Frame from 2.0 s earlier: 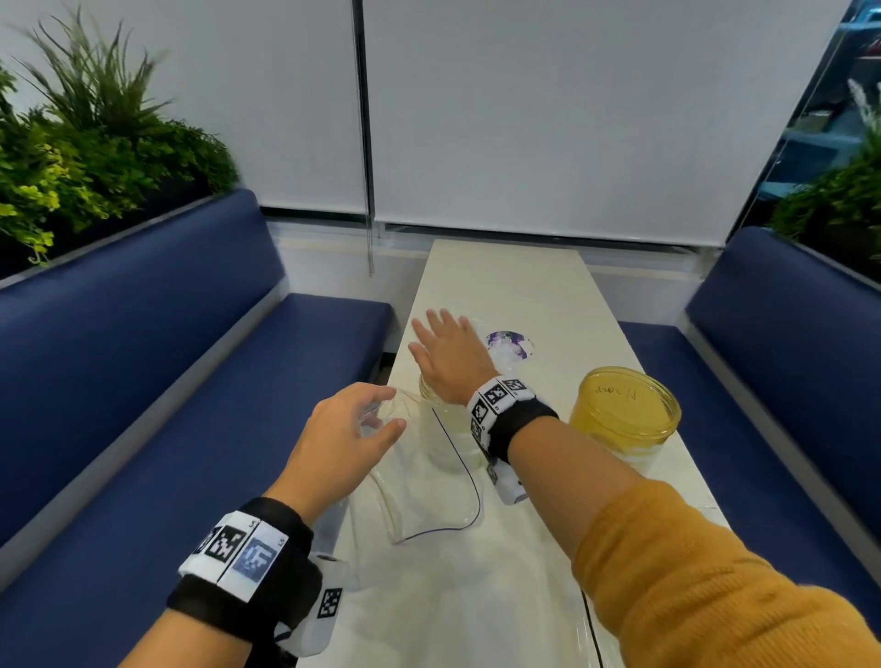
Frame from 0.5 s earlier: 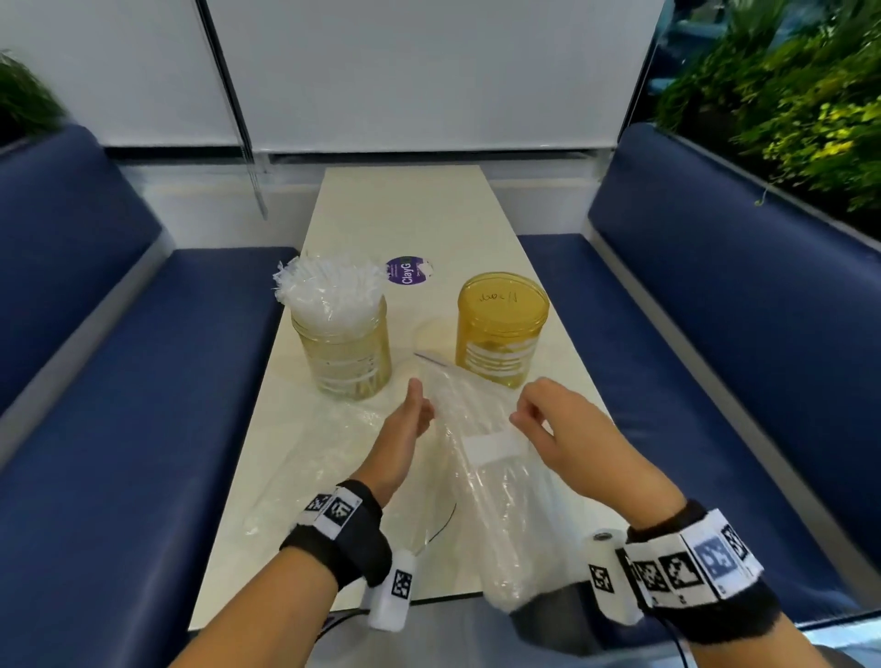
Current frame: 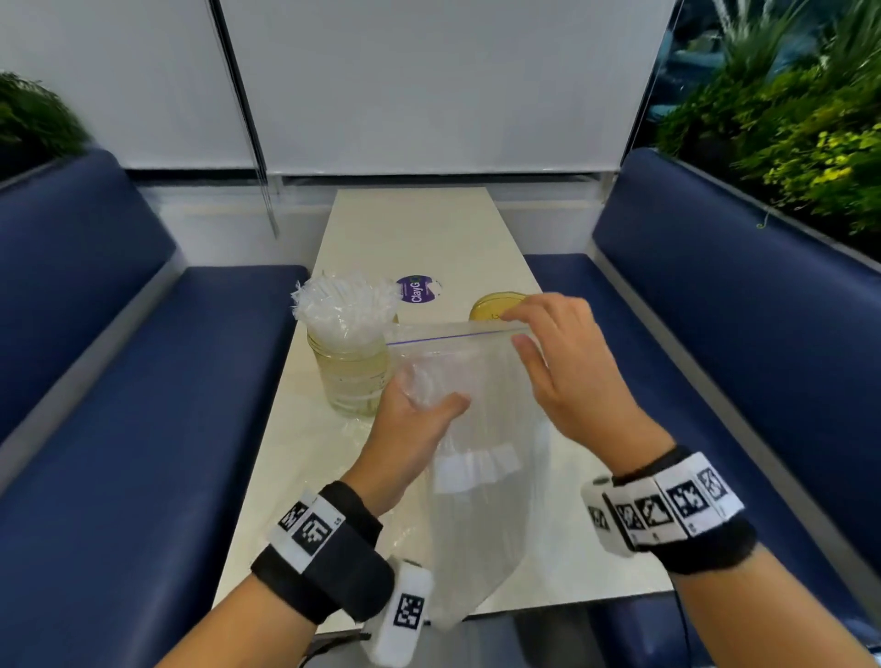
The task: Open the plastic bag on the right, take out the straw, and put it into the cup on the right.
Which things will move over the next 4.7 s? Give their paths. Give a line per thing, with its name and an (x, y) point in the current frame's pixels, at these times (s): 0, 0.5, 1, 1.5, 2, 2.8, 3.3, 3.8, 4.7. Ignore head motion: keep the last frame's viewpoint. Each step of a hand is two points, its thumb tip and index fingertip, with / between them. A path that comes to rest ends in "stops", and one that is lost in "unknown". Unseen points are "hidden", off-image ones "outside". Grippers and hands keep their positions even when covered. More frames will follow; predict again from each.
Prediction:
clear zip bag with white label: (475, 461) (471, 466) (468, 467) (467, 471) (492, 458) (508, 436) (467, 362) (398, 401) (454, 439)
left hand: (466, 392)/(445, 350) (470, 432)/(471, 410) (450, 328)/(458, 372) (449, 368)/(457, 395) (476, 379)/(475, 394) (447, 370)/(440, 375) (417, 217)/(434, 240) (335, 323)/(362, 280) (420, 391)/(434, 348)
right hand: (519, 334)/(506, 321) (495, 328)/(481, 331) (473, 342)/(462, 335) (471, 388)/(462, 382) (525, 391)/(519, 390) (577, 346)/(607, 369) (602, 250)/(552, 257) (477, 354)/(464, 308) (425, 460)/(434, 405)

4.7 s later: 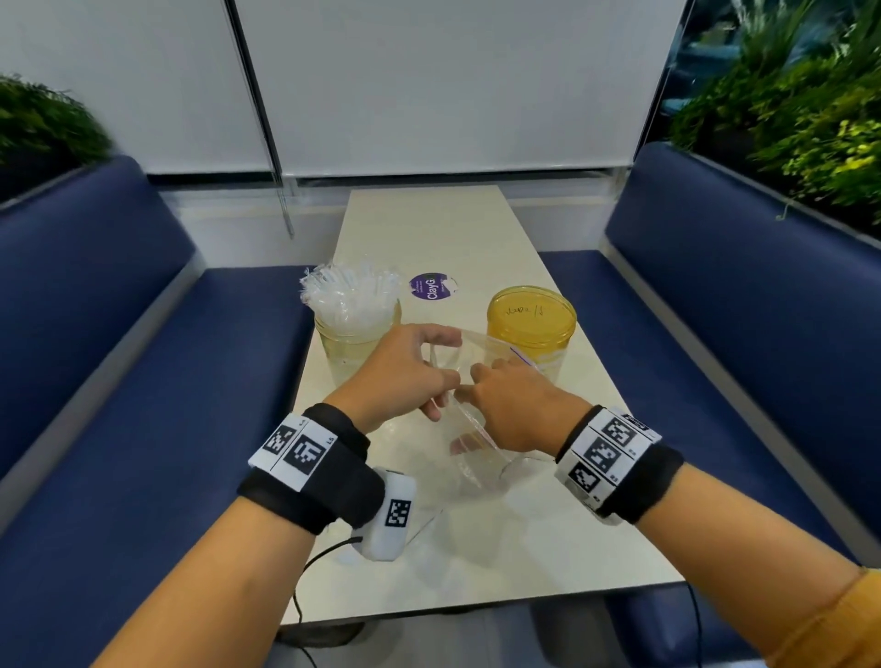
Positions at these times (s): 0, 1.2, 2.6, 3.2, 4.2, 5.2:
clear zip bag with white label: (479, 427) (498, 434) (512, 400) (522, 405) (526, 417) (551, 413)
bunch of wrapped clear straws: hidden (486, 324) (561, 265) (582, 282) stops
left hand: (447, 380)/(458, 339) (488, 341)/(499, 350) (471, 377)/(465, 316) (484, 374)/(483, 312) (504, 375)/(504, 322) (549, 354)/(523, 354)
right hand: (451, 448)/(457, 396) (431, 345)/(440, 329) (511, 259)/(523, 263) (514, 253)/(524, 276) (507, 406)/(498, 384) (535, 353)/(491, 309)

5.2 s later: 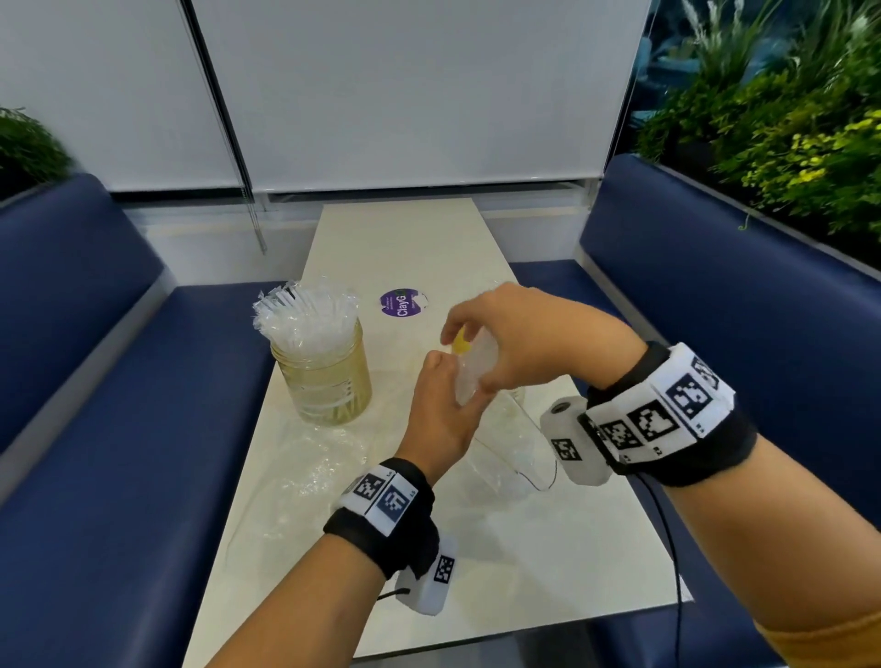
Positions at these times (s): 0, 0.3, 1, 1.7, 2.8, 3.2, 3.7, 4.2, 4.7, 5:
clear zip bag with white label: (507, 441) (500, 442) (493, 425) (488, 424) (494, 433) (495, 443) (502, 442) (502, 424) (489, 431) (487, 432)
bunch of wrapped clear straws: (475, 369) (458, 343) (536, 172) (501, 311) hidden hidden hidden hidden hidden hidden
bunch of wrapped clear straws: hidden hidden hidden hidden hidden hidden (476, 386) (449, 340) (449, 328) (471, 276)
left hand: (503, 379)/(478, 379) (461, 362)/(460, 346) (455, 399)/(456, 350) (446, 389)/(454, 341) (450, 394)/(464, 341) (465, 398)/(474, 342) (505, 415)/(476, 339) (483, 345)/(467, 313) (477, 374)/(459, 325) (496, 381)/(460, 341)
right hand: (483, 382)/(438, 337) (409, 368)/(428, 325) (506, 144)/(506, 155) (467, 306)/(491, 287) (470, 414)/(470, 397) (478, 433)/(470, 390) (480, 367)/(470, 361) (420, 329)/(452, 255) (425, 317)/(422, 323) (444, 239)/(446, 265)

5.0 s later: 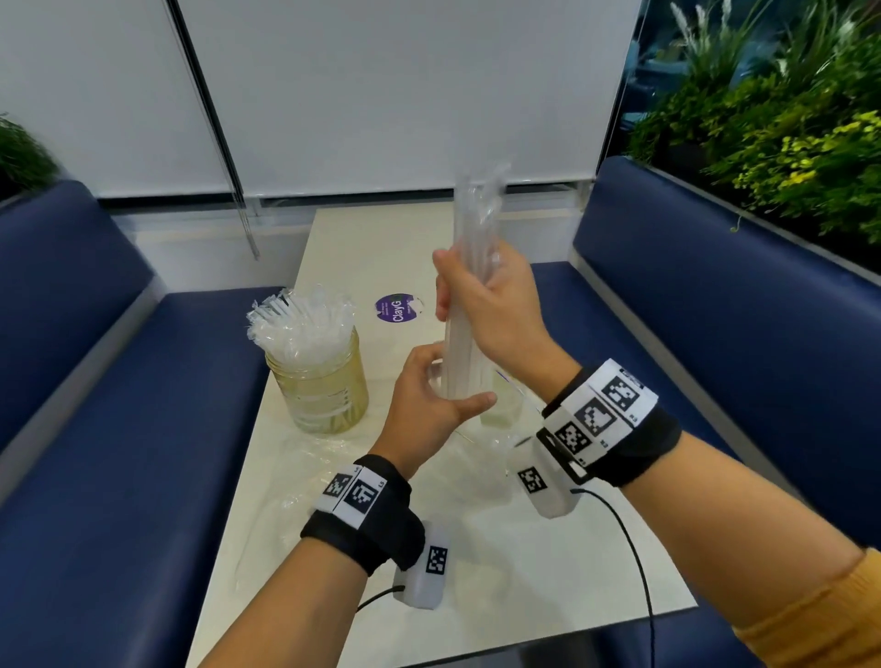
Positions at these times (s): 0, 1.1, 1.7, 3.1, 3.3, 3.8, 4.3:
clear zip bag with white label: (489, 443) (486, 433) (483, 431) (494, 432) (494, 435) (507, 439) (500, 422)
bunch of wrapped clear straws: (471, 287) (504, 288) (489, 331) hidden hidden hidden hidden
bunch of wrapped clear straws: hidden hidden hidden hidden hidden (476, 391) (457, 340)
left hand: (497, 392)/(459, 350) (468, 379)/(443, 342) (442, 393)/(441, 342) (456, 394)/(461, 341) (457, 400)/(466, 349) (508, 425)/(477, 355) (474, 352)/(471, 339)
right hand: (443, 249)/(445, 275) (476, 288)/(489, 278) (478, 307)/(472, 308) (475, 466)/(468, 430) (490, 458)/(469, 427) (492, 396)/(466, 374) (427, 361)/(448, 295)

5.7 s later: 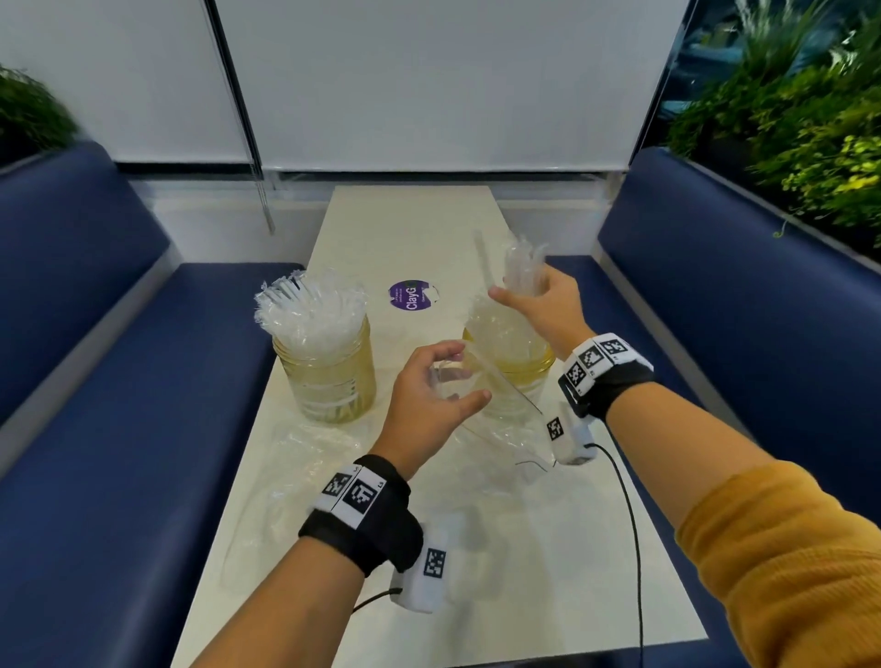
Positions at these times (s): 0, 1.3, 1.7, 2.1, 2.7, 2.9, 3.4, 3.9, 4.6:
clear zip bag with white label: (498, 430) (512, 432) (511, 422) (524, 447) (525, 434) (513, 436) (523, 431) (517, 432) (524, 434)
bunch of wrapped clear straws: hidden hidden hidden (499, 400) (480, 352) (471, 347) (593, 162) (527, 282) (501, 324)
left hand: (490, 391)/(465, 344) (475, 401)/(479, 340) (474, 400)/(490, 343) (521, 427)/(505, 359) (499, 355)/(493, 333) (492, 365)/(493, 354) (516, 396)/(486, 348) (504, 389)/(480, 346) (506, 387)/(488, 346)
right hand: (493, 285)/(511, 272) (480, 362)/(505, 388) (506, 443)/(507, 418) (521, 420)/(507, 393) (443, 362)/(474, 322) (438, 348)/(458, 365) (572, 104)/(580, 118) (505, 265)/(512, 272) (517, 290)/(507, 288)

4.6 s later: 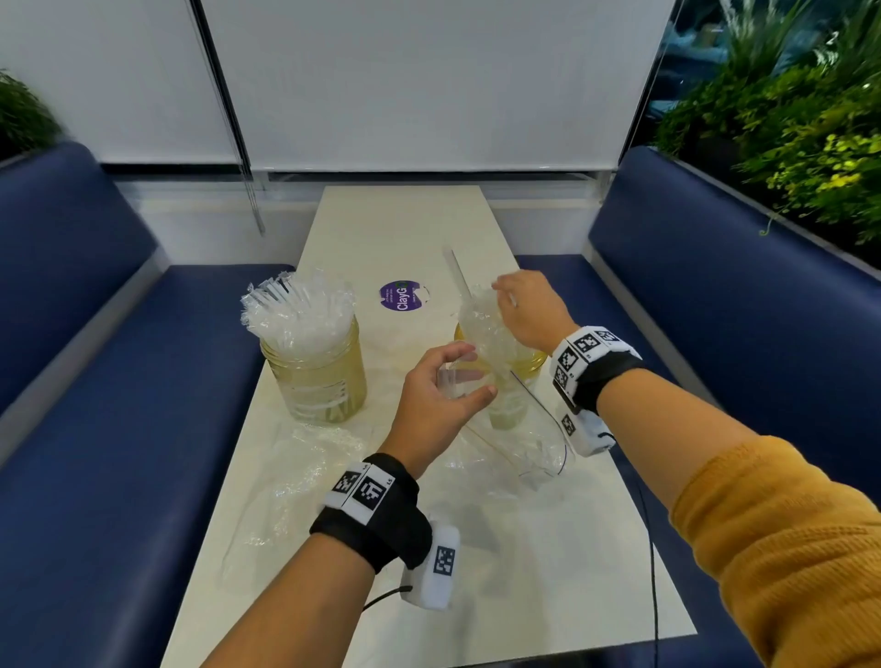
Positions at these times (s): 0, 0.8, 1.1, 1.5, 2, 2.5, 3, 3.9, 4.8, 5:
clear zip bag with white label: (512, 434) (518, 435) (521, 437) (515, 426) (532, 457) (523, 454) (526, 445) (522, 438) stops
bunch of wrapped clear straws: hidden hidden hidden hidden (506, 408) (483, 360) (573, 166) (493, 310) hidden hidden
left hand: (493, 387)/(476, 345) (474, 396)/(479, 343) (481, 400)/(480, 344) (479, 410)/(491, 352) (548, 441)/(513, 372) (493, 378)/(500, 357) (509, 408)/(491, 366) (486, 403)/(485, 356) stops
right hand: (505, 290)/(496, 288) (496, 292)/(494, 292) (486, 382)/(493, 402) (505, 450)/(506, 422) (517, 386)/(519, 373) (445, 360)/(455, 376) (556, 109)/(549, 129) (486, 273)/(491, 295) (451, 262)/(446, 247) (458, 287)/(482, 303)

